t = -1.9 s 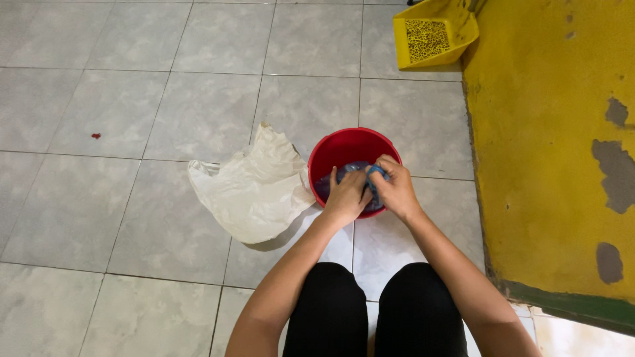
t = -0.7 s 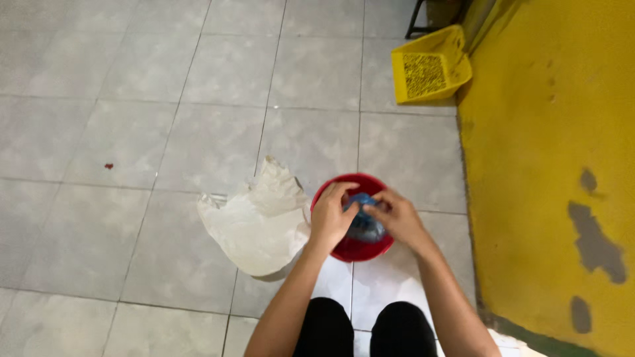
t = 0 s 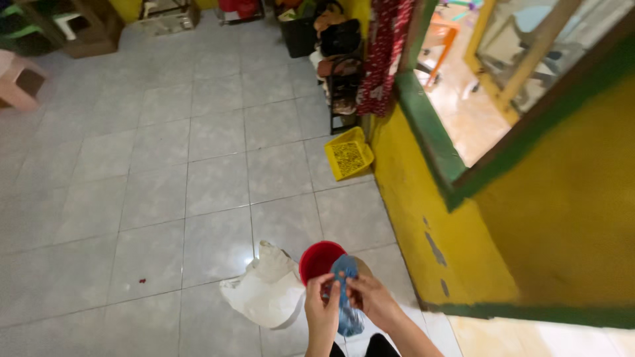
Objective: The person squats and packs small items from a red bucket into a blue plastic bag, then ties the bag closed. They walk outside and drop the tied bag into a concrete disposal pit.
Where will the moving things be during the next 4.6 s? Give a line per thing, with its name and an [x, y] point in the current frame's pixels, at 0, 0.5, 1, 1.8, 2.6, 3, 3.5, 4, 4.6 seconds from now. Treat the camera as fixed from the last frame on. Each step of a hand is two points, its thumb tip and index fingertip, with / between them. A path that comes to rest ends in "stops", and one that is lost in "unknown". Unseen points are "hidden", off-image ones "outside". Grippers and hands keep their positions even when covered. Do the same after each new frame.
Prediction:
blue plastic bag: [346, 293] [403, 295] outside outside outside outside outside outside outside
left hand: [337, 287]/[334, 281] [392, 332]/[390, 305] outside outside outside outside outside outside outside
right hand: [350, 277]/[342, 278] [420, 335]/[407, 307] outside outside outside outside outside outside outside

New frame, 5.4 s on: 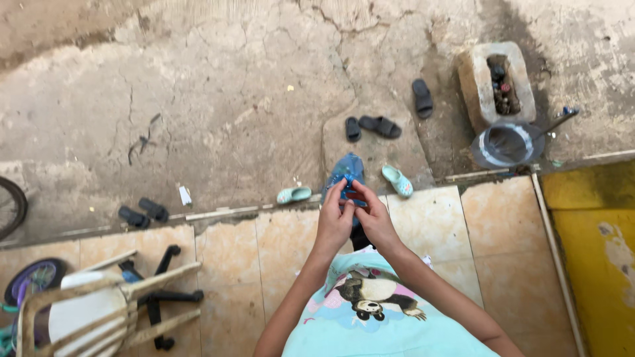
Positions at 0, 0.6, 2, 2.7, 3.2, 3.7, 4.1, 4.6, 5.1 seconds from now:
blue plastic bag: [347, 183] [374, 91] outside outside outside [556, 20] outside outside outside
left hand: [351, 201]/[346, 179] [377, 110]/[377, 88] outside outside outside [557, 9]/[585, 3] outside outside outside
right hand: [355, 208]/[353, 183] [381, 118]/[382, 98] [410, 2]/outside outside [566, 1]/[570, 4] [572, 25]/[574, 28] outside outside outside

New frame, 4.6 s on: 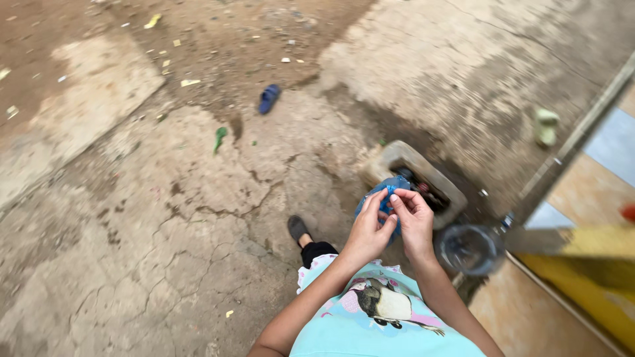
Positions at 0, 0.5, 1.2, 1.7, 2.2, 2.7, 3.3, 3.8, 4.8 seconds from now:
blue plastic bag: [386, 199] [238, 133] [162, 89] [90, 62] [5, 40] outside outside outside outside
left hand: [395, 216]/[386, 189] [259, 147]/[250, 132] [163, 89]/[150, 83] [100, 56]/[90, 54] [18, 36]/[8, 34] outside outside outside outside
right hand: [393, 196]/[394, 191] [258, 137]/[258, 134] [159, 84]/[158, 81] [94, 51]/[94, 50] [21, 36]/[23, 36] outside outside outside outside

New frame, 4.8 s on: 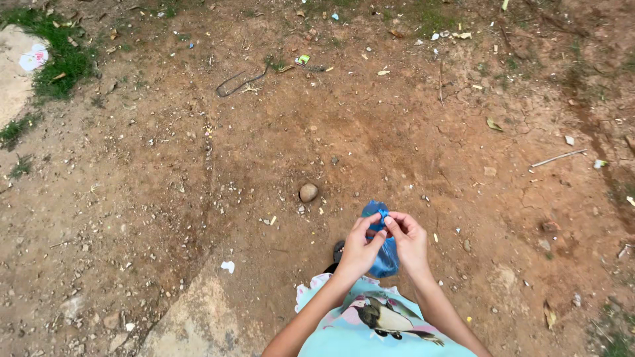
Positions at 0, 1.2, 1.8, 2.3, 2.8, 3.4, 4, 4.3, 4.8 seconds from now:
blue plastic bag: [378, 236] [337, 1] outside outside outside outside outside outside outside
left hand: [384, 233]/[380, 217] [350, 9]/[342, 3] outside outside outside outside outside outside outside
right hand: [389, 221]/[387, 217] [351, 6]/[348, 6] outside outside outside outside outside outside outside

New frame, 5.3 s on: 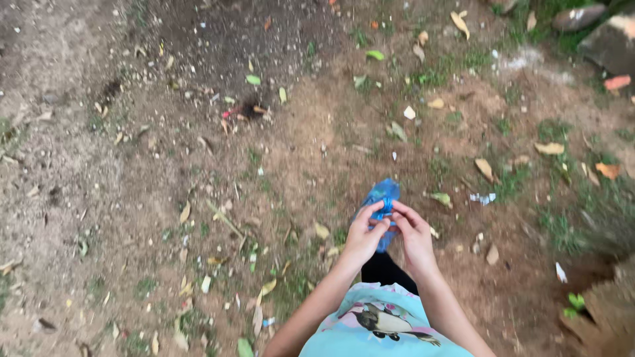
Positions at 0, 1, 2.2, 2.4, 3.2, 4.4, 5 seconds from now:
blue plastic bag: [382, 208] [375, 2] outside outside outside outside outside
left hand: [387, 222]/[384, 205] [378, 11]/[375, 3] outside outside outside outside outside
right hand: [397, 216]/[392, 205] [387, 1]/outside outside outside outside outside outside

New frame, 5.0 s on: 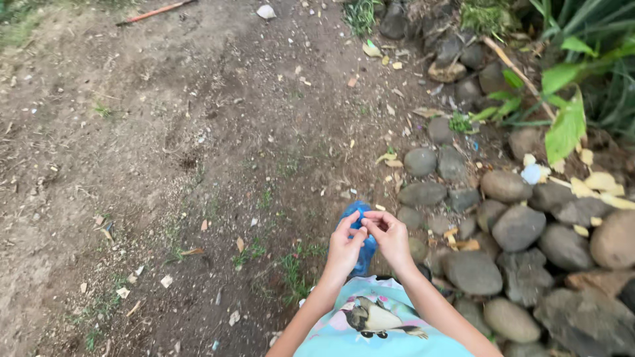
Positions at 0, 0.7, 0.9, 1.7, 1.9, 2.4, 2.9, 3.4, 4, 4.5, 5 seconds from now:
blue plastic bag: [358, 231] [356, 118] [344, 84] outside outside outside outside outside outside outside outside
left hand: [364, 228]/[360, 213] [357, 112]/[356, 105] [347, 78]/[347, 76] outside outside outside outside outside outside outside outside
right hand: [366, 221]/[365, 215] [360, 107]/[361, 104] [351, 77]/[352, 76] outside outside outside outside outside outside outside outside

